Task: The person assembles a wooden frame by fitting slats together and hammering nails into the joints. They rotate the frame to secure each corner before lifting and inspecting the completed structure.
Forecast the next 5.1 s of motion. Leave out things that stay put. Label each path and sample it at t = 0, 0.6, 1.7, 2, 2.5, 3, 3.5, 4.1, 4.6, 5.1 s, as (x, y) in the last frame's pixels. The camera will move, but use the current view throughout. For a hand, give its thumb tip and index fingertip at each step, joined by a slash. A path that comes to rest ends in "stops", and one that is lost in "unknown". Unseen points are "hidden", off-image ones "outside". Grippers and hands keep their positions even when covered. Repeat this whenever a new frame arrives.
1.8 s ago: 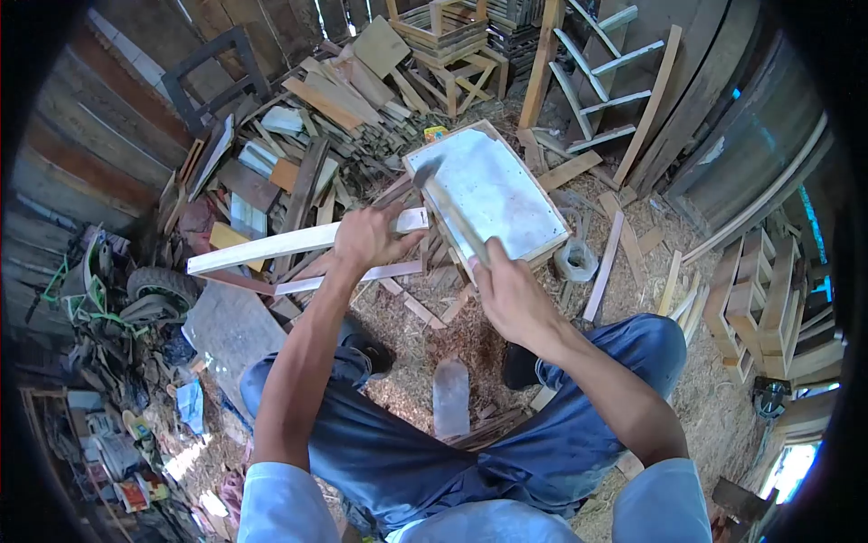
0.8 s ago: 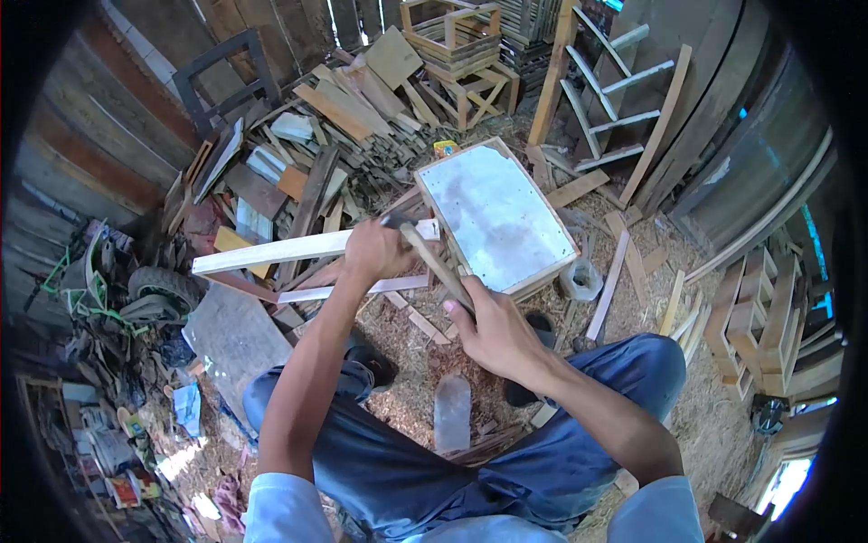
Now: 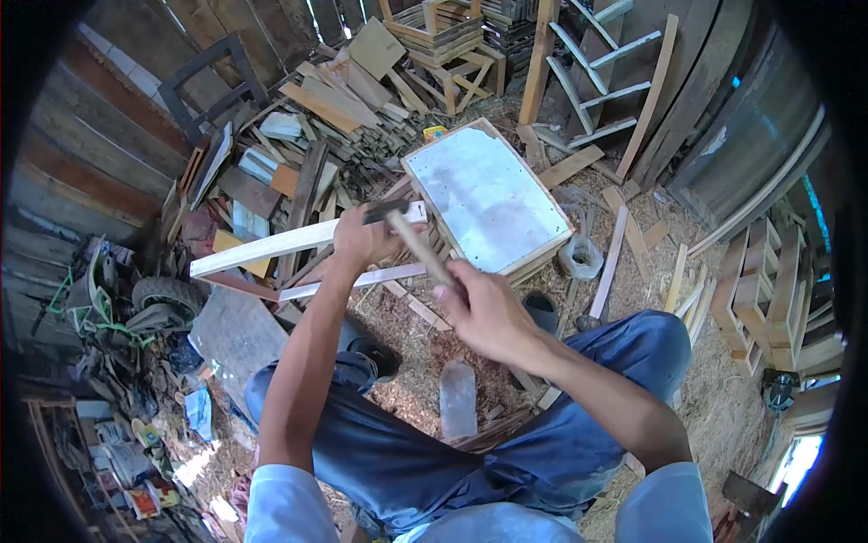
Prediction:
wooden-handled hammer: (445, 278) (440, 264) (474, 261) (479, 234) (471, 274) (473, 252) (476, 201) (437, 228) (458, 221) (568, 227)
rectangular wooden slat frame: (312, 254) (312, 259) (311, 267) (314, 267) (311, 265) (311, 269) (306, 263) (320, 287) (326, 269) (393, 182)
left hand: (420, 230)/(394, 217) (418, 234)/(389, 221) (427, 237)/(399, 215) (427, 239)/(399, 215) (426, 237)/(401, 204) (424, 242)/(397, 218) (416, 235)/(392, 210) (417, 248)/(401, 222) (409, 266)/(397, 251) (510, 249)/(497, 226)
right hand: (443, 285)/(449, 272) (442, 279)/(449, 280) (487, 281)/(503, 289) (488, 267)/(501, 275) (477, 294)/(495, 293) (486, 284)/(502, 285) (476, 232)/(491, 235) (431, 244)/(438, 239) (429, 221)/(444, 220) (547, 232)/(556, 230)

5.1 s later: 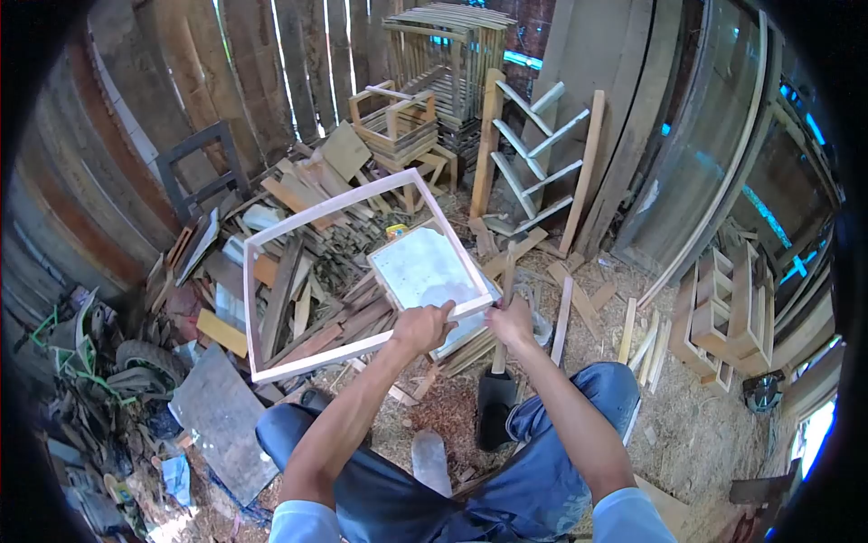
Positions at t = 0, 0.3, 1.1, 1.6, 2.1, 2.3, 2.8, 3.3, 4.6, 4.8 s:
wooden-handled hammer: (505, 301) (522, 305) (492, 335) (500, 319) (445, 312) (430, 312) (423, 311) (435, 325) (437, 331) (431, 332)
rectangular wooden slat frame: (361, 276) (389, 292) (330, 302) (330, 299) (293, 370) (290, 380) (288, 354) (297, 353) (311, 347) (309, 348)
left hand: (456, 324)/(445, 307) (473, 329)/(464, 310) (422, 317)/(412, 302) (417, 316)/(406, 301) (339, 316)/(332, 327) (345, 329)/(333, 320) (356, 326)/(342, 304) (386, 312)/(374, 285) (380, 308)/(360, 297) (383, 307)/(362, 295)
right hand: (487, 307)/(495, 305) (504, 312)/(516, 307) (493, 344)/(503, 345) (497, 327)/(506, 332) (441, 320)/(454, 329) (423, 319)/(438, 325) (418, 325)/(427, 329) (427, 320)/(425, 335) stops

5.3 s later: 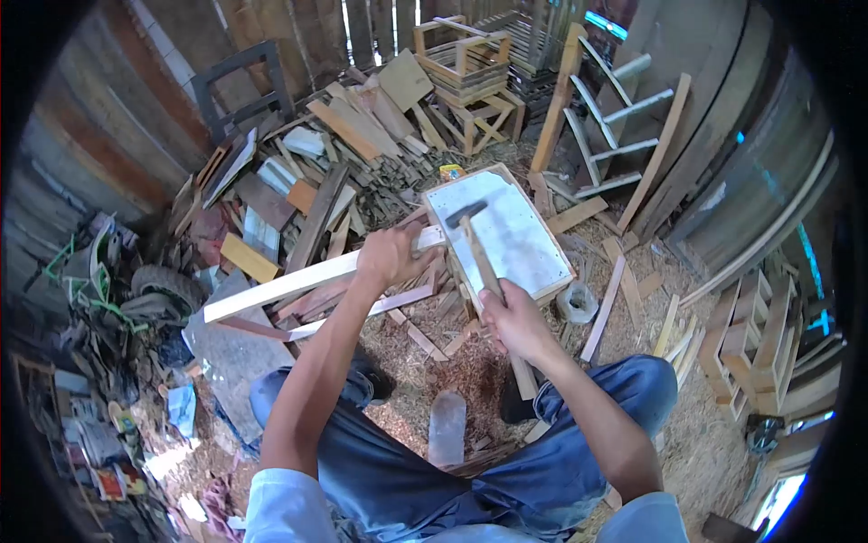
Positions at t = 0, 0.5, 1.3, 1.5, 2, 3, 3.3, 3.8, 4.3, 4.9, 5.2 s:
wooden-handled hammer: (490, 281) (485, 268) (489, 261) (485, 273) (490, 262) (484, 266) (484, 278) (491, 251) (483, 286) (492, 254) (483, 269)
right hand: (481, 295)/(481, 309) (484, 290)/(496, 297) (486, 286)/(500, 292) (485, 291)/(499, 295) (490, 289)/(501, 296) (487, 290)/(500, 296) (485, 296)/(499, 303) (488, 286)/(501, 295) (486, 304)/(498, 308) (488, 287)/(499, 292) (485, 293)/(497, 301)

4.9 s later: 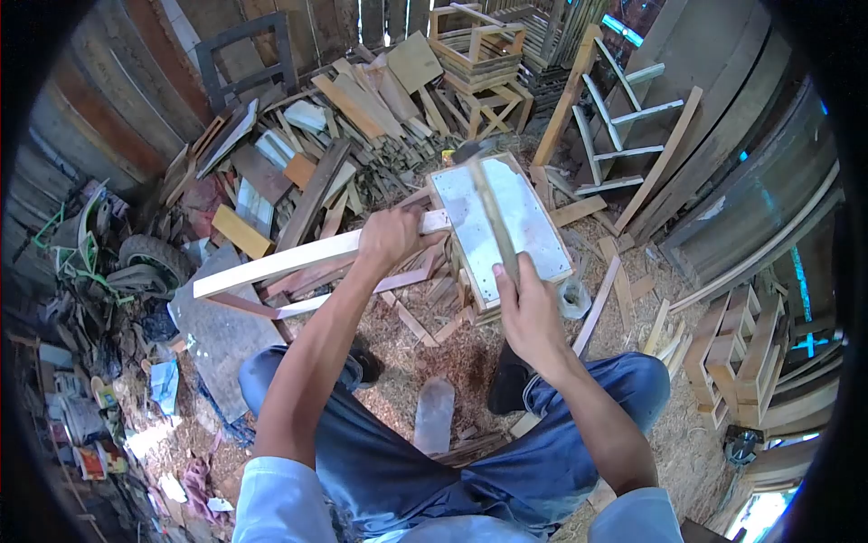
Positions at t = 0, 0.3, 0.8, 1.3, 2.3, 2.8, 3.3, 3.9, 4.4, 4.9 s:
wooden-handled hammer: (503, 240) (492, 255) (504, 237) (488, 271) (491, 253) (504, 249) (487, 272) (501, 237) (494, 266) (487, 262)
right hand: (497, 273)/(506, 279) (493, 280)/(503, 289) (496, 274)/(505, 282) (493, 293)/(504, 296) (493, 283)/(504, 286) (494, 280)/(505, 289) (490, 286)/(501, 289) (499, 261)/(507, 271) (497, 286)/(506, 292) (493, 284)/(507, 290)

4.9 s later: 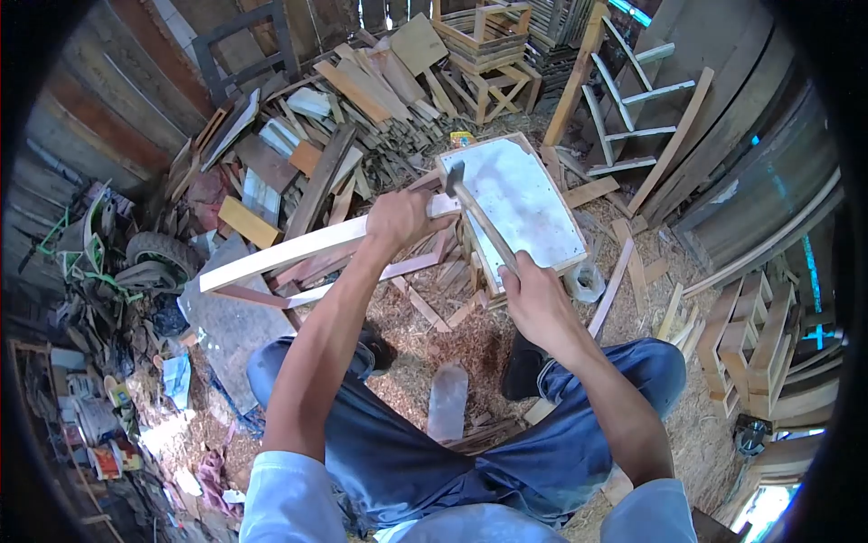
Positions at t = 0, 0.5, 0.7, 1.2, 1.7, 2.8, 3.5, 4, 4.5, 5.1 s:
wooden-handled hammer: (500, 246) (509, 230) (500, 250) (503, 233) (513, 241) (477, 235) (456, 206) (445, 208) (494, 261) (501, 270)
rectangular wooden slat frame: (334, 257) (335, 257) (332, 258) (333, 258) (332, 258) (368, 264) (359, 251) (347, 245) (339, 249) (346, 248)
left hand: (455, 220)/(419, 207) (452, 224)/(416, 214) (454, 220)/(417, 208) (454, 222)/(417, 214) (452, 223)/(420, 209) (435, 230)/(422, 209) (377, 220)/(369, 200) (382, 206)/(372, 188) (416, 204)/(411, 191) (423, 207)/(416, 197)
right hand: (507, 269)/(521, 275) (508, 261)/(518, 268) (504, 272)/(517, 276) (507, 263)/(516, 269) (506, 270)/(514, 274) (464, 244)/(467, 242) (438, 222)/(439, 202) (431, 219)/(437, 214) (494, 242)/(487, 259) (492, 255)/(494, 273)

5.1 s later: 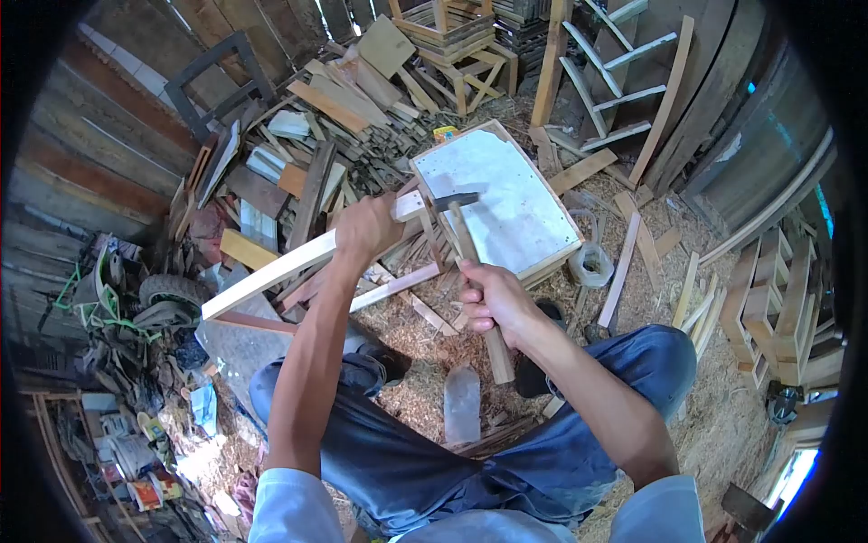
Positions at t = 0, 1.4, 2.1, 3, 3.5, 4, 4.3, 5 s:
wooden-handled hammer: (476, 278) (464, 251) (474, 257) (467, 231) (485, 230) (504, 224) (503, 225) (449, 189)
rectangular wooden slat frame: (325, 273) (317, 284) (319, 283) (315, 283) (312, 278) (330, 274) (331, 274) (319, 255)
left hand: (395, 219)/(389, 209) (398, 225)/(391, 220) (397, 228)/(393, 219) (393, 229)/(389, 224) (407, 228)/(388, 193) (419, 213)/(401, 184) (415, 216)/(398, 190) (346, 197)/(369, 158)
right hand: (465, 263)/(468, 283) (474, 271)/(489, 272) (474, 277)/(496, 277) (468, 263)/(485, 265) (480, 248)/(495, 255) (498, 242)/(510, 251) (500, 243)/(512, 253) (403, 218)/(441, 202)

